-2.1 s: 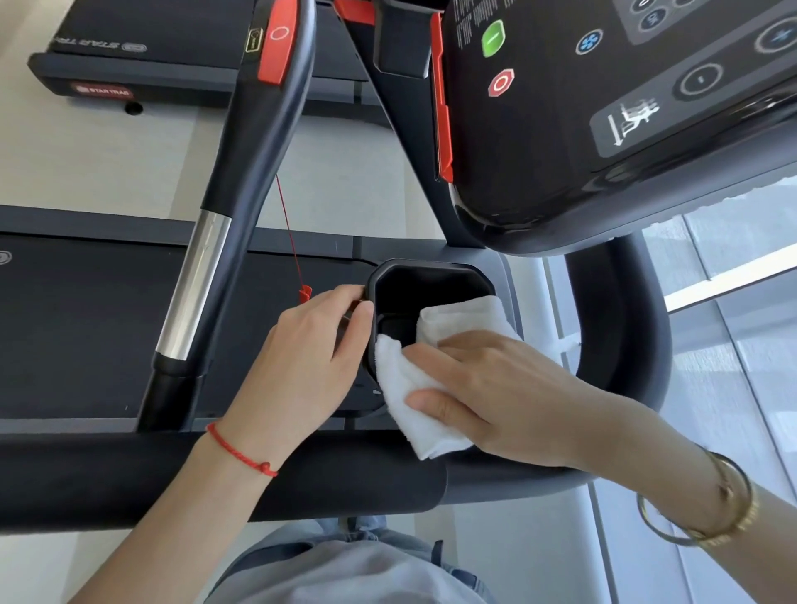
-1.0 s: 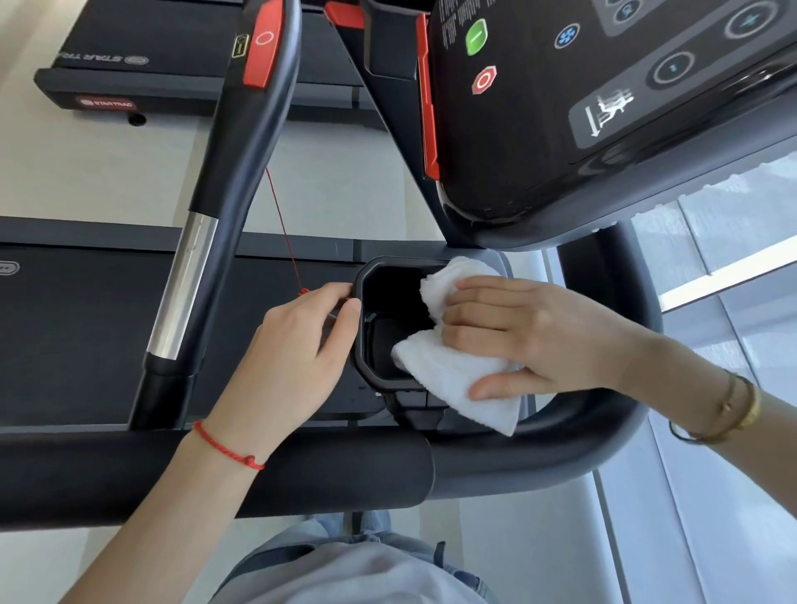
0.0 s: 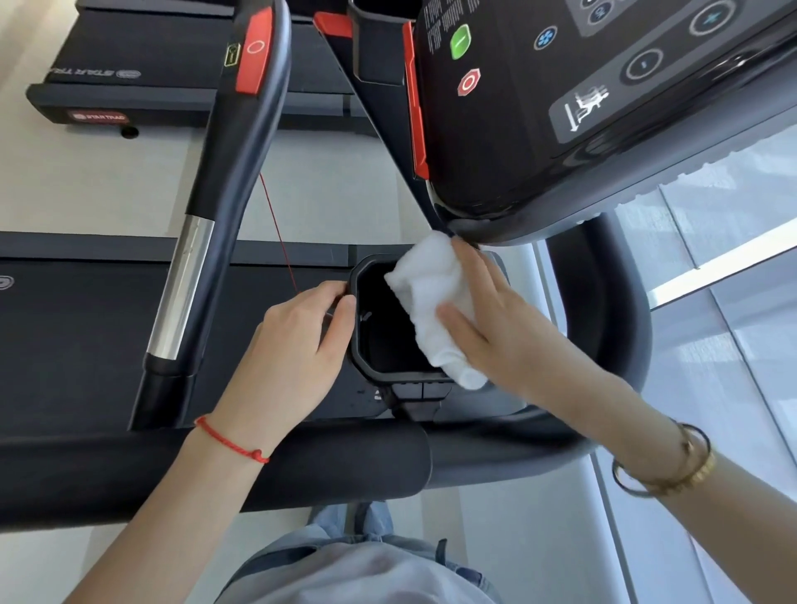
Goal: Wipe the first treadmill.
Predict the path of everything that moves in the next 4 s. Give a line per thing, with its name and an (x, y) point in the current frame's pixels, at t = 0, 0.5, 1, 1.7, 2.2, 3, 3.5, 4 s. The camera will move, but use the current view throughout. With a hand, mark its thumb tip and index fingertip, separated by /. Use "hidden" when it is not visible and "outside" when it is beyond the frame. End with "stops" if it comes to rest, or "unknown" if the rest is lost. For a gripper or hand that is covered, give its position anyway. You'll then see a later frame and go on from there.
white cleaning cloth: (440, 305) (424, 293) (409, 291) (464, 332) (429, 349) (427, 357) (442, 352) (399, 341)
left hand: (352, 296)/(360, 286) (349, 295)/(359, 285) (350, 292)/(360, 292) (350, 294)/(357, 302) (347, 295)/(348, 319) (348, 295)/(354, 302) (350, 296)/(361, 294) (325, 316)/(352, 309)
right hand: (445, 302)/(455, 237) (428, 279)/(422, 244) (406, 271)/(395, 245) (472, 335)/(478, 279) (402, 350)/(410, 342) (382, 376)/(403, 366) (423, 394)/(436, 368) (333, 326)/(374, 337)

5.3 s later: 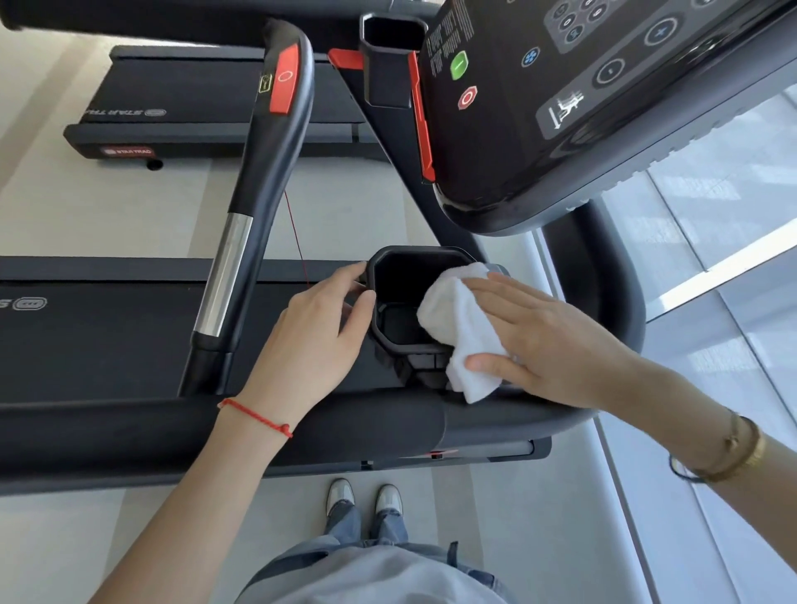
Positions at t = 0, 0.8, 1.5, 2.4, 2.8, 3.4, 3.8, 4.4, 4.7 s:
white cleaning cloth: (466, 326) (453, 332) (479, 443) (332, 439) (370, 438) (251, 439) (3, 447) outside outside
left hand: (370, 294)/(376, 263) (370, 312)/(367, 266) (333, 396)/(338, 352) (139, 436)/(171, 402) (140, 434)/(171, 402) (23, 429)/(51, 405) outside outside outside
right hand: (460, 351)/(463, 306) (450, 342)/(445, 322) (473, 509)/(453, 421) (284, 424)/(313, 396) (341, 423)/(358, 390) (202, 410)/(237, 401) outside/(5, 409) outside outside

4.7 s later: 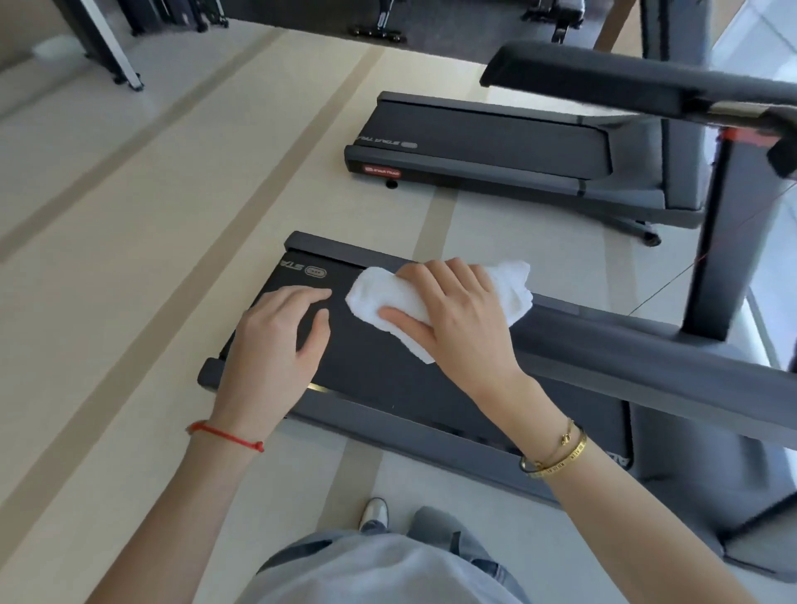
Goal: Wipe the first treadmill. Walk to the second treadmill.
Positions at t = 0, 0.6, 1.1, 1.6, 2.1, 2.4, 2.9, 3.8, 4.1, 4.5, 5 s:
white cleaning cloth: (430, 303) (315, 412) (142, 397) outside outside outside outside outside outside outside outside
left hand: (318, 315)/(327, 296) (182, 490)/(179, 461) outside outside outside outside outside outside outside outside outside
right hand: (388, 296)/(413, 282) (272, 427)/(285, 394) (92, 411)/(119, 384) outside outside outside outside/(4, 48) outside outside outside outside

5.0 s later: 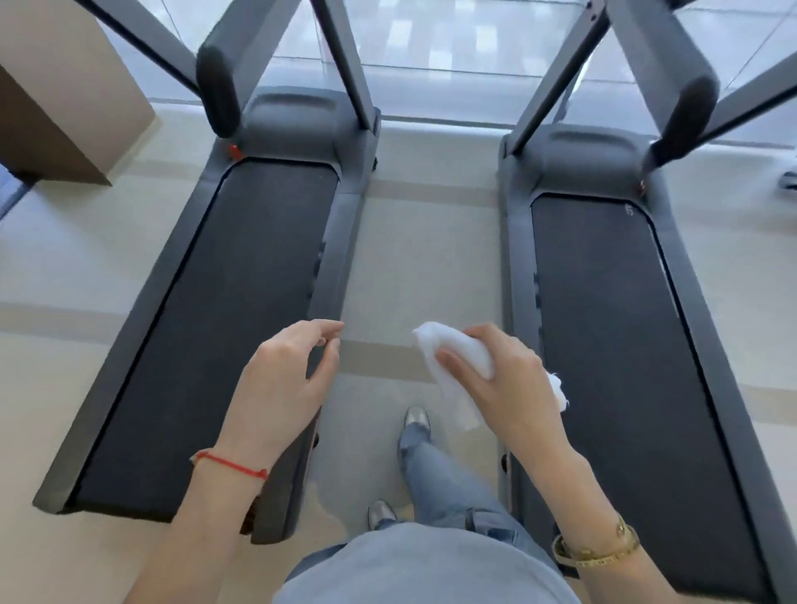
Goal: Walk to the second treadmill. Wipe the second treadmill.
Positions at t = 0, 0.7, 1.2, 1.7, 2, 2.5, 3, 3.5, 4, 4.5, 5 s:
white cleaning cloth: (473, 367) (560, 114) outside outside (683, 54) (685, 61) (695, 69) (678, 39) (657, 6) stops
left hand: (333, 342)/(342, 325) (483, 89)/(490, 86) (588, 10)/(599, 9) outside outside/(680, 6) (674, 16)/(678, 27) (682, 27)/(677, 38) outside outside outside outside
right hand: (443, 354)/(459, 346) (545, 93)/(556, 106) outside outside (690, 34)/(700, 53) (695, 38)/(696, 66) (706, 44)/(696, 80) (686, 16)/(678, 43) outside/(661, 13) outside/(656, 6) outside/(656, 6)

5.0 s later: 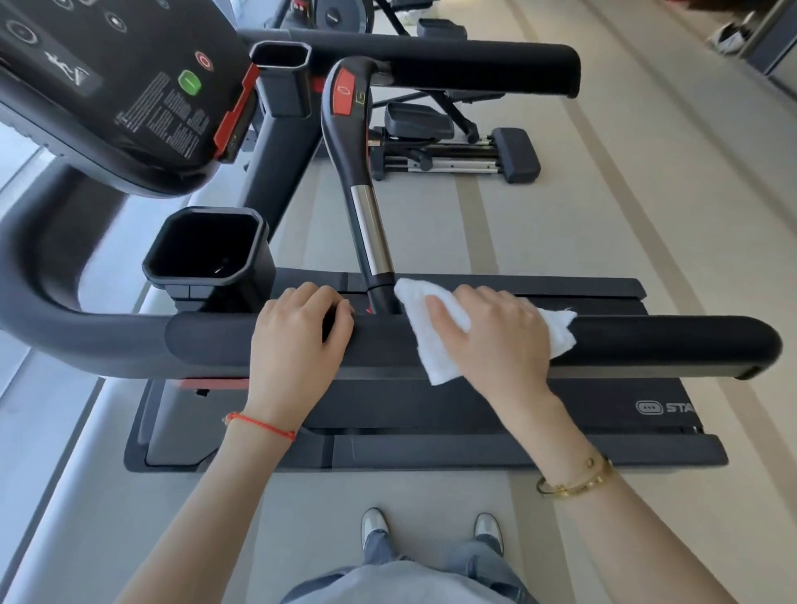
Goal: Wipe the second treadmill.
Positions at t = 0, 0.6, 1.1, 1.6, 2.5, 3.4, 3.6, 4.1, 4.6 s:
white cleaning cloth: (468, 326) (504, 333) (654, 333) (750, 326) (748, 336) (750, 343) (727, 329) (756, 340) (722, 328)
left hand: (338, 302)/(336, 318) (408, 311)/(413, 313) (553, 310)/(549, 316) (651, 308)/(636, 324) (633, 308)/(627, 344) (640, 307)/(636, 346) (640, 307)/(635, 347) (642, 307)/(640, 346) (645, 306)/(643, 343)
right hand: (439, 295)/(467, 325) (480, 312)/(495, 312) (643, 306)/(647, 321) (771, 304)/(751, 332) (754, 319)/(734, 323) (757, 333)/(742, 318) (722, 305)/(718, 327) (762, 329)/(745, 312) (714, 306)/(727, 330)

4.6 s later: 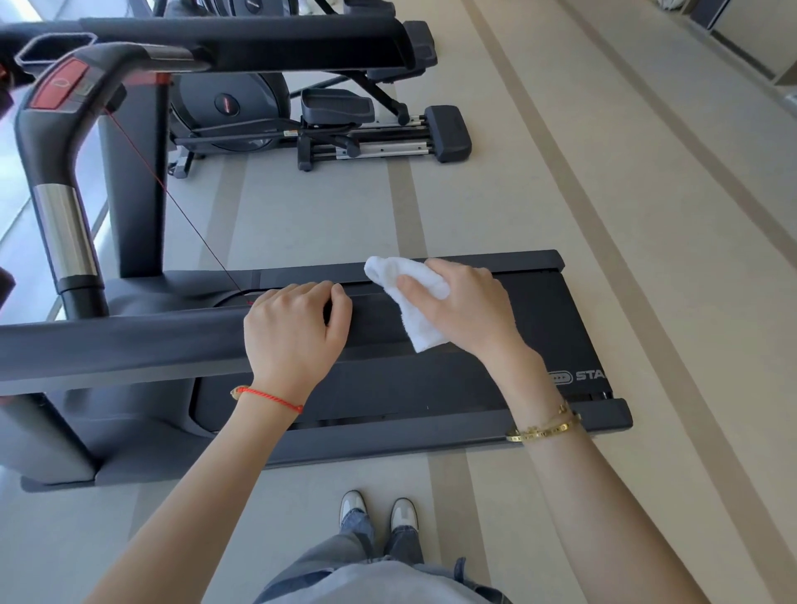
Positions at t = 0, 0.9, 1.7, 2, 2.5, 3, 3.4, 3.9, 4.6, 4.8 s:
white cleaning cloth: (418, 299) (425, 313) (175, 321) (78, 329) (11, 336) (30, 333) outside outside outside outside
left hand: (323, 283)/(317, 323) (322, 283)/(314, 321) (46, 308)/(66, 305) outside outside outside outside outside outside outside
right hand: (402, 276)/(430, 300) (406, 301)/(416, 286) (121, 305)/(182, 310) (13, 318)/(84, 308) outside/(16, 308) outside/(34, 308) outside outside outside outside

